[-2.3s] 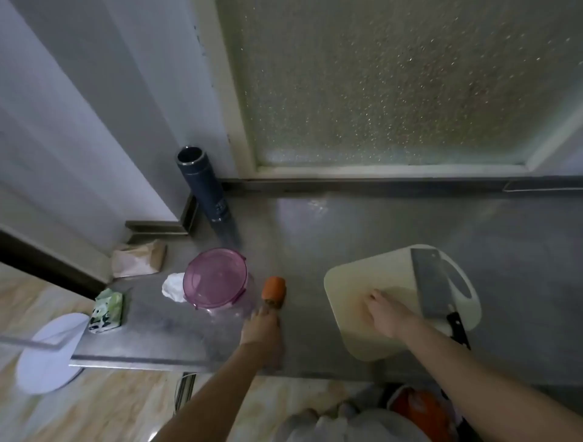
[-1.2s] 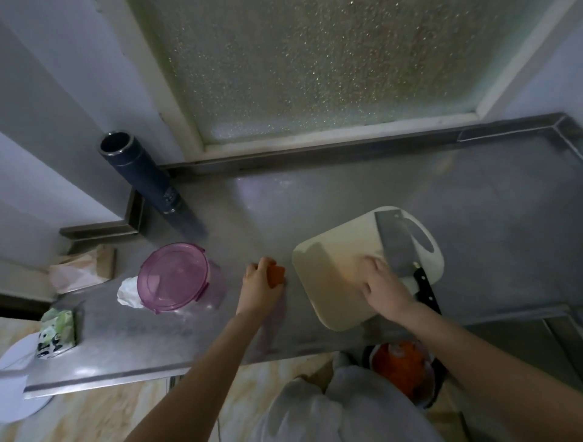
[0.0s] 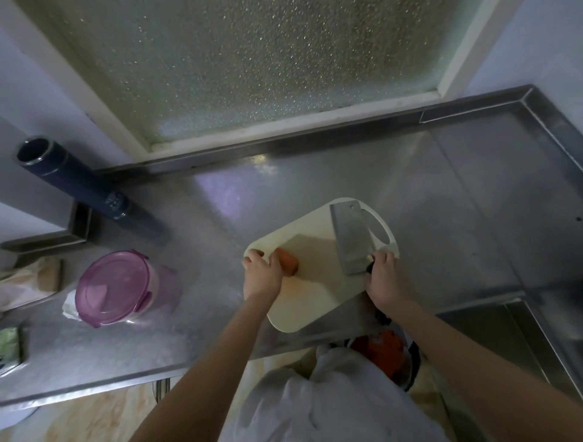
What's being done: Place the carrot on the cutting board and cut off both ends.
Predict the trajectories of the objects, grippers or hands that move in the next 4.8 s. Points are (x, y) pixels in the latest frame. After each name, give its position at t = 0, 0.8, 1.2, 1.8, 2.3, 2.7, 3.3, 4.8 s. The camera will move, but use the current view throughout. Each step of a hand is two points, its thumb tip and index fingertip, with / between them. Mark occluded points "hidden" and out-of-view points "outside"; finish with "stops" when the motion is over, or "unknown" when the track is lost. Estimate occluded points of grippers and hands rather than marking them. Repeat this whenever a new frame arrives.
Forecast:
black-handled cleaver: (356, 250) (354, 251) (353, 252) (353, 252) (343, 245) (308, 247) (294, 253) (291, 246)
left hand: (274, 252)/(263, 255) (287, 340)/(294, 303) (277, 279)/(292, 257) (296, 271)/(283, 251) (297, 272)/(287, 254) (294, 274)/(287, 260) (293, 272)/(288, 261) (291, 266)/(290, 260)
right hand: (369, 268)/(373, 250) (367, 281)/(369, 259) (370, 279)/(368, 259) (369, 277)/(368, 262) (338, 256)/(342, 258) (322, 268)/(326, 269) (313, 278)/(310, 262) (305, 266)/(306, 289)

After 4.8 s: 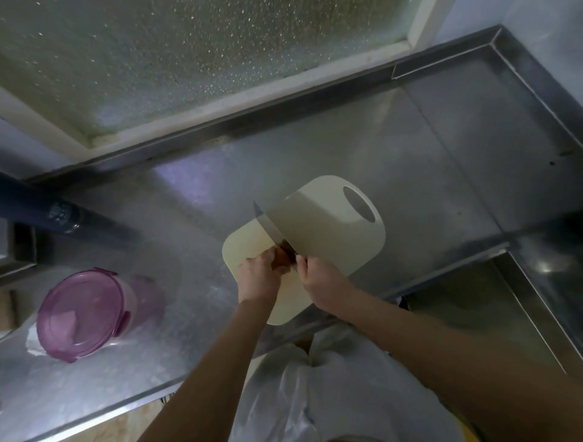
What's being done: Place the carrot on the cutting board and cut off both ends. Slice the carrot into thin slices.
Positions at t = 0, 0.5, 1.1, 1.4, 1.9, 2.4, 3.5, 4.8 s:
carrot chunk: (279, 260) (277, 261) (281, 253) (291, 253) (273, 266) (273, 266) (275, 266) (270, 269)
black-handled cleaver: (278, 238) (270, 234) (315, 210) (331, 215) (308, 219) (272, 229) (292, 259) (270, 248)
carrot stem end: hidden hidden (294, 253) (299, 254) (233, 256) (214, 307) stops
left hand: (280, 257)/(278, 249) (280, 256)/(277, 247) (296, 255)/(268, 219) (300, 251)/(290, 232) (252, 258)/(241, 247) (220, 317)/(214, 309) (274, 268)/(271, 253) (273, 275)/(270, 258)
right hand: (295, 256)/(300, 279) (290, 259)/(292, 276) (335, 227)/(339, 248) (347, 228)/(355, 253) (326, 232)/(331, 256) (292, 241)/(300, 267) (313, 262)/(321, 281) (290, 259)/(301, 286)

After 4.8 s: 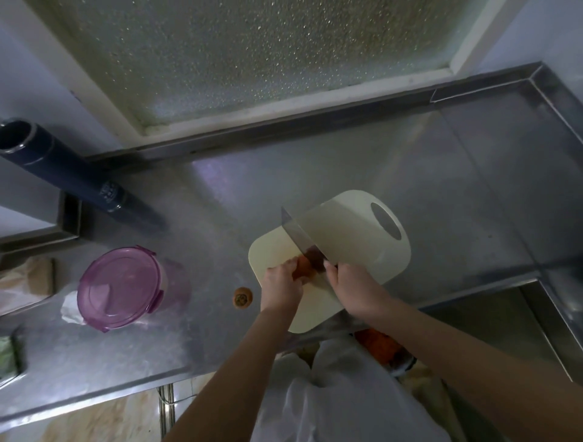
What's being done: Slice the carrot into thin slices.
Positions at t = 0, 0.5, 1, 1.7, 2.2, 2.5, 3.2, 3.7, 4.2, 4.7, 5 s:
carrot chunk: (302, 267) (298, 278) (297, 279) stops
black-handled cleaver: (306, 245) (305, 261) (298, 249) (300, 256) (290, 252) (300, 245) (304, 263) (292, 252) (314, 281) (294, 257) (294, 253)
left hand: (303, 273)/(301, 257) (296, 285)/(296, 267) (294, 284)/(298, 264) (299, 285)/(297, 264) (296, 290)/(297, 268) stops
right hand: (324, 258)/(332, 286) (323, 280)/(326, 303) (312, 260)/(315, 289) (315, 284)/(316, 296) (310, 275)/(315, 291) (319, 258)/(321, 284) (325, 277)/(327, 301) (311, 261)/(306, 279) (334, 296)/(335, 324) (312, 269)/(309, 288) (315, 264)/(311, 284)

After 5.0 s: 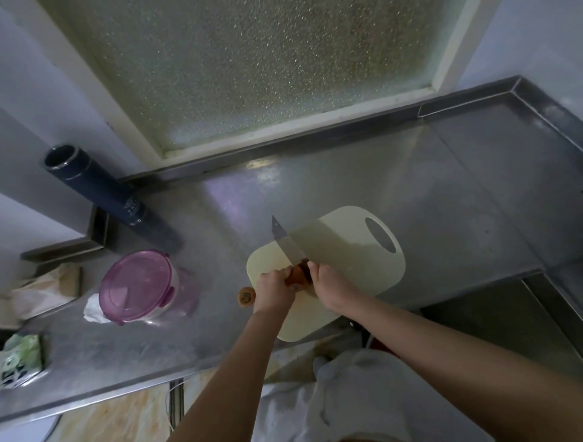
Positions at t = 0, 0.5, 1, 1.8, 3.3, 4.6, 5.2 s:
carrot chunk: (294, 276) (293, 275) (283, 272) stops
black-handled cleaver: (291, 249) (311, 274) (296, 267) (296, 229) (281, 251) (283, 252) (278, 244)
left hand: (296, 281)/(294, 266) (296, 281)/(291, 265) (288, 276)/(283, 261) (287, 277)/(279, 257) (284, 277)/(273, 268) stops
right hand: (311, 257)/(309, 279) (331, 289)/(330, 300) (315, 280)/(315, 291) (308, 247)/(320, 266) (300, 272)/(303, 271) (298, 270)/(303, 284) (295, 257)/(300, 269)

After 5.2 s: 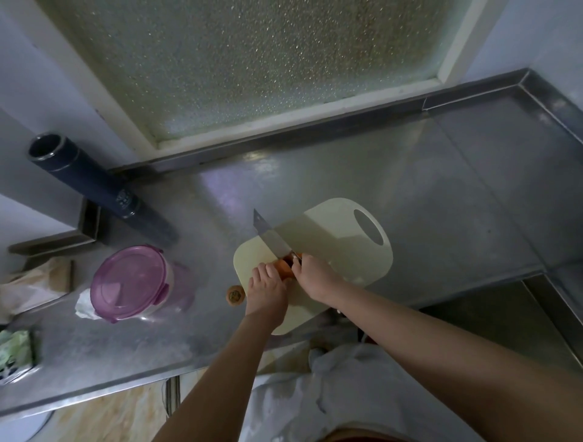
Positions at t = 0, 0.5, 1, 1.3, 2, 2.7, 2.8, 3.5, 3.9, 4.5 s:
black-handled cleaver: (276, 242) (286, 257) (293, 252) (309, 242) (301, 242) (293, 247) (288, 245) (284, 241) (297, 250) (281, 239)
left hand: (280, 274)/(271, 267) (284, 272)/(271, 267) (283, 273)/(270, 267) (285, 272)/(271, 268) (290, 265)/(278, 262) (292, 267)/(278, 260) (292, 267)/(279, 260) (290, 268)/(278, 262) (292, 266)/(280, 261) (285, 271)/(279, 260)
right hand: (294, 256)/(298, 268) (303, 278)/(307, 286) (311, 264)/(315, 280) (326, 255)/(329, 271) (320, 268)/(325, 275) (312, 267)/(318, 274) (308, 265)/(314, 270) (302, 260)/(307, 269) (320, 274)/(328, 286) (301, 259)/(306, 268)

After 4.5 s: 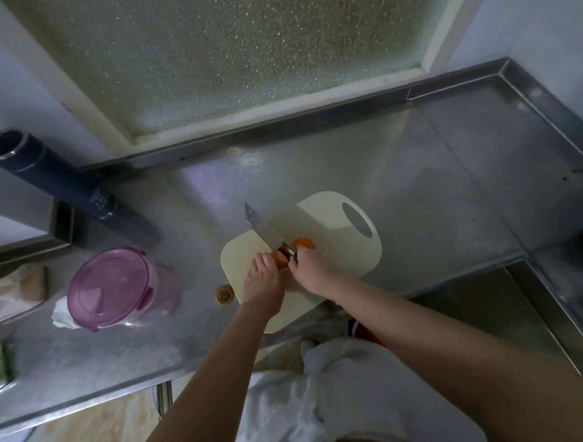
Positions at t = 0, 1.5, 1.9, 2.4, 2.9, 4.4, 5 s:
black-handled cleaver: (270, 236) (278, 238) (276, 240) (278, 240) (276, 236) (263, 234) (279, 247)
right hand: (290, 255)/(296, 265) (299, 258)/(302, 258) (298, 262)/(305, 267) (299, 257)/(303, 263) (299, 257)/(303, 269) (281, 243)/(287, 251) (298, 264)/(306, 276)

